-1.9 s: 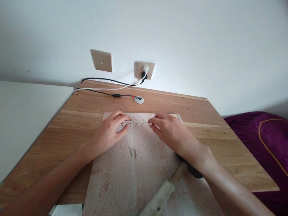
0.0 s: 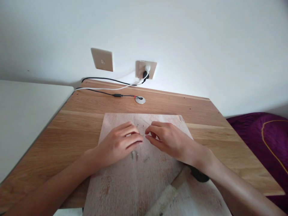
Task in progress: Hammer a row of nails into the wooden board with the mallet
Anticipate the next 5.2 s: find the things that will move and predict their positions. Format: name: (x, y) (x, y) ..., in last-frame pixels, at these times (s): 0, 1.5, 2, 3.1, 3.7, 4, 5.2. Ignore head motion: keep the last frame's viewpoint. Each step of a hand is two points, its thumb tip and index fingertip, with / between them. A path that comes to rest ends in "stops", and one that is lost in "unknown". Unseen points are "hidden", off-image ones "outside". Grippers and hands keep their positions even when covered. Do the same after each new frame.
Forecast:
small steel nail: (147, 136) (147, 170) stops
small steel nail: (142, 139) (145, 147) stops
small steel nail: hidden (139, 125) (138, 124) (139, 124) (141, 136) (135, 139) (135, 139)
small steel nail: hidden (152, 124) (151, 123) (151, 124) (150, 124) (149, 124) (155, 142)
left hand: (142, 140)/(142, 143) (138, 125)/(139, 126) (139, 125)/(136, 126) (138, 126)/(138, 127) (142, 139)/(139, 137) (137, 129)/(137, 131) (137, 129)/(137, 133)
right hand: (147, 136)/(146, 138) (153, 123)/(155, 127) (155, 123)/(154, 127) (155, 123)/(153, 127) (153, 123)/(154, 128) (154, 124)/(152, 129) (159, 123)/(163, 127)

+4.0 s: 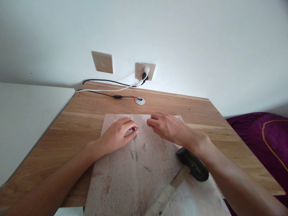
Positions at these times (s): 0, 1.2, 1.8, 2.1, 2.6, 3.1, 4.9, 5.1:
pale wooden board: (145, 161) (145, 161) (145, 161) (145, 161) (145, 161) (145, 161) (143, 162) (138, 162)
small steel nail: (148, 125) (154, 142) stops
small steel nail: hidden (157, 125) (151, 139) (157, 148) stops
right hand: (153, 124)/(152, 129) (158, 123)/(162, 128) (154, 142)/(155, 146) (160, 132)/(162, 133) (166, 124)/(170, 131) (161, 129)/(159, 131) (206, 178)/(201, 162) (198, 181)/(194, 163)

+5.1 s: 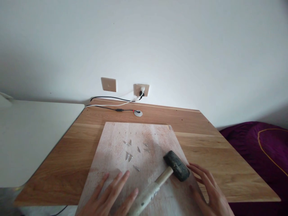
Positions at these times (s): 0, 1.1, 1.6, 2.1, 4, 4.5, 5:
black rubber mallet with pale handle: (166, 175) (166, 175) (166, 175) (166, 175) (166, 175) (166, 175) (197, 174)
pale wooden board: (137, 168) (105, 161) (105, 160) (104, 162) (142, 167) (141, 165) (141, 165)
left hand: (119, 207)/(137, 196) (12, 139)/(10, 137) (25, 89)/(30, 92) (64, 137)/(65, 134) (121, 138)/(120, 137) (147, 147)/(150, 146) (145, 145)/(148, 145)
right hand: (192, 185)/(187, 167) (148, 171)/(143, 166) (149, 170)/(146, 166) (148, 169)/(145, 163) unknown

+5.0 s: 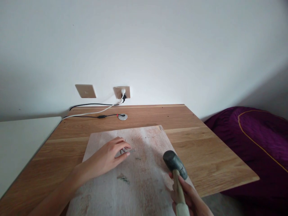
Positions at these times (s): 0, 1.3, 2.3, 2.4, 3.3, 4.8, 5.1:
black rubber mallet with pale handle: (177, 177) (174, 161) (175, 165) (175, 165) (175, 162) (169, 137) (169, 135)
small steel nail: hidden (139, 148) (153, 134) stops
left hand: (127, 153)/(131, 152) (132, 151)/(137, 155) (151, 135)/(153, 136) (152, 135)/(153, 136) (153, 137)/(153, 138) (151, 137)/(157, 132) (151, 137)/(157, 131)
right hand: (176, 176)/(167, 178) (176, 163)/(171, 162) (174, 168)/(172, 170) (175, 168)/(174, 172) (174, 166)/(171, 166) (164, 140)/(167, 145) (164, 137)/(166, 142)

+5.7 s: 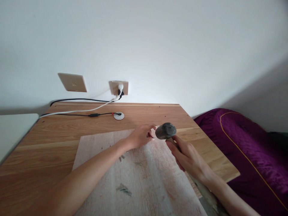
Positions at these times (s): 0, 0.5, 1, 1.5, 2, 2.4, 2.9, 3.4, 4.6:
black rubber mallet with pale handle: (170, 139) (173, 143) (173, 144) (166, 142) (176, 160) (176, 161) (176, 161) (176, 161) (174, 151)
small steel nail: (138, 163) (138, 163) (138, 163) (138, 163) (138, 163) (142, 150) (146, 136) stops
left hand: (151, 139)/(157, 133) (151, 138)/(157, 134) (151, 138)/(158, 131) (152, 137)/(158, 131) (152, 148)/(156, 141) (140, 163)/(145, 166) (143, 137)/(147, 141) (144, 138)/(147, 143) (144, 138)/(150, 134)
right hand: (167, 141)/(166, 145) (170, 146)/(170, 151) (169, 146)/(168, 151) (166, 146)/(165, 151) (173, 164)/(169, 165) (173, 164)/(169, 166) (173, 164)/(169, 166) (173, 164)/(169, 164) (171, 153)/(170, 160)

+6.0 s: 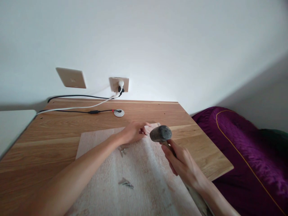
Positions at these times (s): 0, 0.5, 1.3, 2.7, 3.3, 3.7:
black rubber mallet with pale handle: (165, 142) (171, 137) (163, 147) stops
left hand: (144, 135)/(152, 129) (144, 135)/(153, 129) (142, 136)/(152, 128) (129, 134)/(132, 138) (136, 134)/(138, 138) (137, 136)/(139, 139)
right hand: (161, 144)/(160, 150) (166, 140)/(164, 145) (161, 150)/(159, 155) (161, 149)/(158, 155) (161, 150)/(159, 155) (161, 150)/(161, 156)

